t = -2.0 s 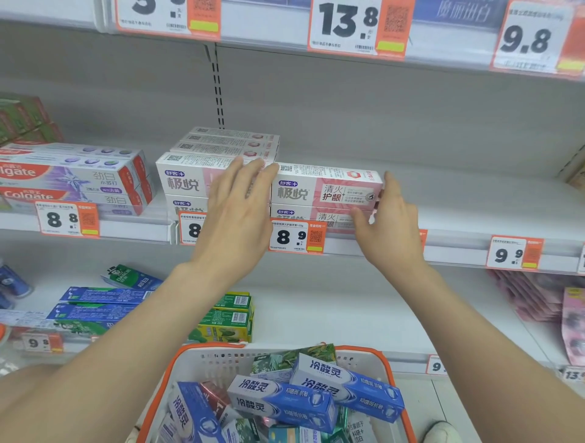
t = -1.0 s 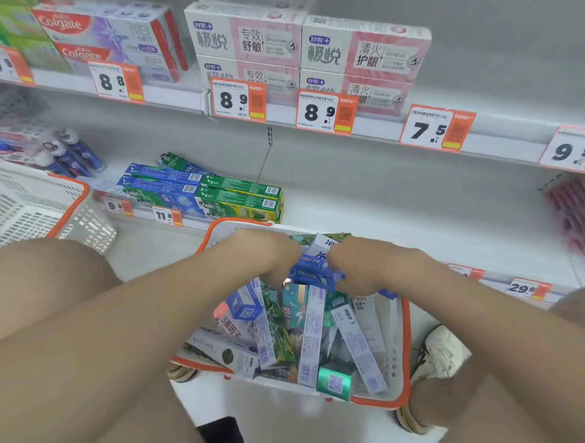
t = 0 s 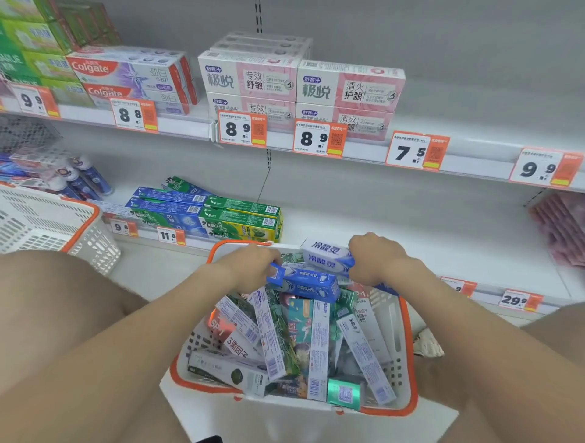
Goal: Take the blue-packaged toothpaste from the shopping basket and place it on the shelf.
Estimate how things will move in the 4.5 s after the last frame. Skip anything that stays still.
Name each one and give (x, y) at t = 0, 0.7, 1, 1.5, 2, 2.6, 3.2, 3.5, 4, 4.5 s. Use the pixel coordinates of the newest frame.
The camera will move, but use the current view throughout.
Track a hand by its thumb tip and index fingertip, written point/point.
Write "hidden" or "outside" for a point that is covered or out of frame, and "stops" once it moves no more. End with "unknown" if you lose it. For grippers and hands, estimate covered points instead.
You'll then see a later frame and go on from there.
blue toothpaste box: (338, 260) (431, 211) (450, 142) (447, 122) (457, 125) stops
blue toothpaste box: (273, 272) (339, 236) (366, 213) (376, 198) (401, 194) (436, 151) (454, 142) (500, 82) (450, 107) (465, 106)
left hand: (273, 267)/(278, 264) (325, 185)/(340, 190) (354, 160)/(370, 167) (363, 142)/(378, 149) (381, 132)/(393, 141) (376, 166)/(380, 160) (399, 136)/(411, 114) (375, 119)/(387, 79) (372, 131)/(393, 85) (367, 242)/(365, 235)
right hand: (355, 267)/(362, 260) (427, 195)/(447, 204) (470, 161)/(473, 153) (470, 127)/(454, 110) (394, 184)/(390, 132) (478, 127)/(490, 111) (431, 149)/(431, 125) (476, 90)/(483, 63) (441, 103)/(426, 103) (421, 235)/(406, 242)

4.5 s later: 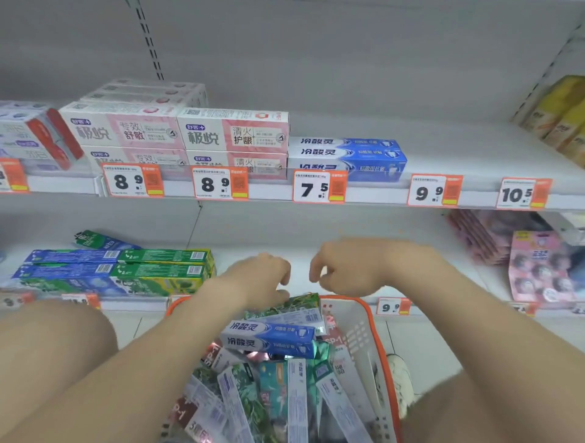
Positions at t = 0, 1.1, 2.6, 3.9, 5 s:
blue toothpaste box: (268, 338) (318, 247) (351, 143) stops
left hand: (285, 286)/(284, 278) (303, 222)/(288, 219) (289, 156)/(290, 123) (283, 159)/(287, 125) (295, 343)/(294, 320)
right hand: (328, 276)/(319, 283) (343, 229)/(341, 229) (392, 162)/(418, 122) (400, 161)/(400, 158) (352, 310)/(355, 309)

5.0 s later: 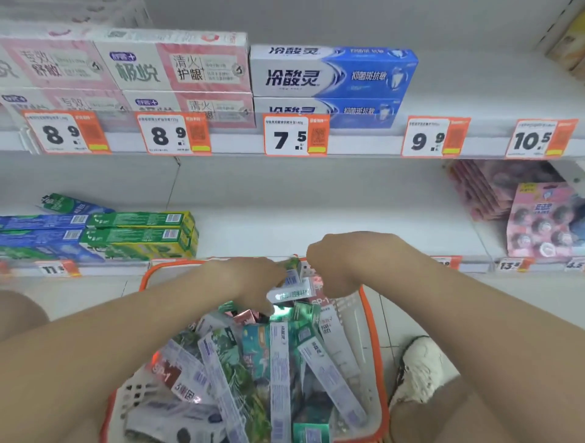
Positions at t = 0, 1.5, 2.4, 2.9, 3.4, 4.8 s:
white and green toothpaste box: (331, 379) (349, 375) (385, 320) (404, 345) (398, 253) (537, 129)
white and green toothpaste box: (314, 422) (314, 422) (314, 422) (462, 424) (466, 280) outside
left hand: (273, 309)/(274, 285) (285, 363)/(288, 344) (348, 274)/(342, 280) (371, 292)/(365, 293) (354, 207)/(355, 215) (465, 107)/(473, 97)
right hand: (332, 277)/(335, 276) (346, 328)/(335, 303) (414, 335)/(412, 324) (441, 396)/(461, 373) (491, 204)/(476, 208) (550, 83)/(521, 84)

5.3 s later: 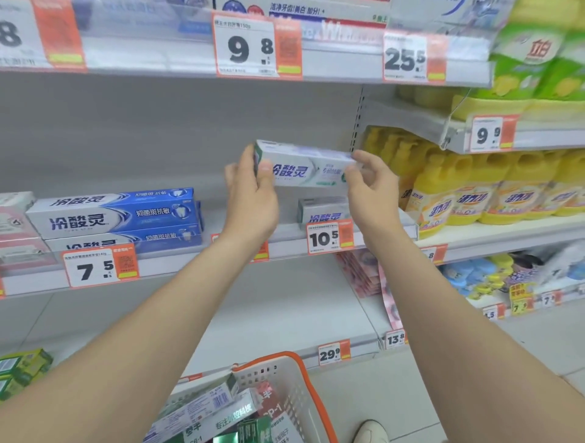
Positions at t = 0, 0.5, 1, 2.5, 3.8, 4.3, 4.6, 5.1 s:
white and green toothpaste box: (306, 165) (329, 188) (339, 192) stops
white and navy toothpaste box: (187, 416) (187, 416) (187, 416) (222, 383) (266, 204) (258, 206) (259, 198) (250, 186)
left hand: (264, 160)/(262, 141) (308, 195)/(303, 203) (312, 199)/(302, 214) (161, 429)/(178, 398) (150, 275)/(162, 242) (164, 256)/(162, 203) (167, 261)/(165, 215) (170, 264)/(165, 229)
right hand: (352, 167)/(354, 154) (366, 189)/(362, 178) (375, 202)/(377, 188) (248, 406)/(239, 366) (263, 212)/(260, 189) (263, 215)/(245, 192) (263, 197)/(256, 181) (265, 188)/(259, 171)

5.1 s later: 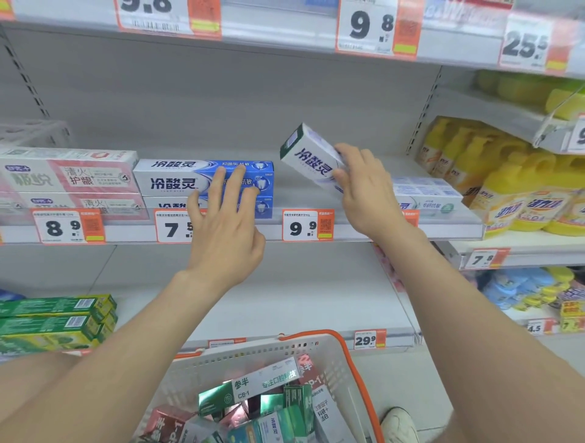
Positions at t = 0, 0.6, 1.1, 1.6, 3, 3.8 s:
white and green toothpaste box: (419, 182) (419, 182) (409, 181) stops
white and navy toothpaste box: (327, 166) (318, 197) (323, 199) stops
left hand: (248, 232)/(246, 198) (249, 236)/(249, 212) (291, 253)/(300, 228) (330, 225)/(337, 184) (367, 201)/(363, 189) (292, 283)/(298, 277)
right hand: (343, 169)/(338, 152) (324, 199)/(312, 178) (393, 188)/(393, 172) (383, 206)/(380, 177) (431, 208)/(440, 178) (317, 293)/(325, 306)

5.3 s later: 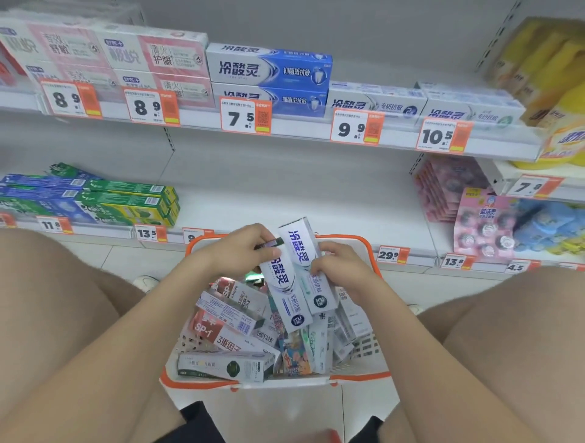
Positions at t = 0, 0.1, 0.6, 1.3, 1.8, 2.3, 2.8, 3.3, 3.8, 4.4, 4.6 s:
white and green toothpaste box: (464, 90) (464, 90) (464, 90) (464, 90) (464, 90) (464, 90) (464, 90) (464, 90) (480, 86) (466, 88) (449, 87)
white and green toothpaste box: (472, 111) (472, 111) (472, 111) (472, 111) (472, 111) (472, 111) (472, 111) (472, 111) (478, 104) (469, 107) (458, 109)
white and navy toothpaste box: (284, 286) (286, 274) (330, 194) (446, 9) (394, 51) (387, 75) (390, 85) (358, 80) stops
white and green toothpaste box: (308, 265) (309, 253) (343, 151) (526, 15) (522, 44) (506, 54) (515, 60) (569, 69) (567, 102) (560, 47) (505, 54)
left hand: (280, 249)/(274, 247) (277, 230)/(275, 231) (295, 131)/(311, 134) outside (379, 22)/(370, 6) (355, 52)/(363, 56) (375, 75)/(377, 77) (466, 91)/(456, 82) (435, 107)/(442, 92) (437, 114)/(434, 81) (437, 116)/(422, 74)
right hand: (313, 271)/(305, 254) (312, 256)/(306, 243) (311, 182)/(328, 166) (501, 37)/outside (492, 58)/(507, 25) (475, 83)/(481, 34) (487, 84)/(489, 39) (536, 69)/(563, 47) (540, 115)/(538, 83) (536, 87)/(534, 26) (494, 80)/(470, 38)

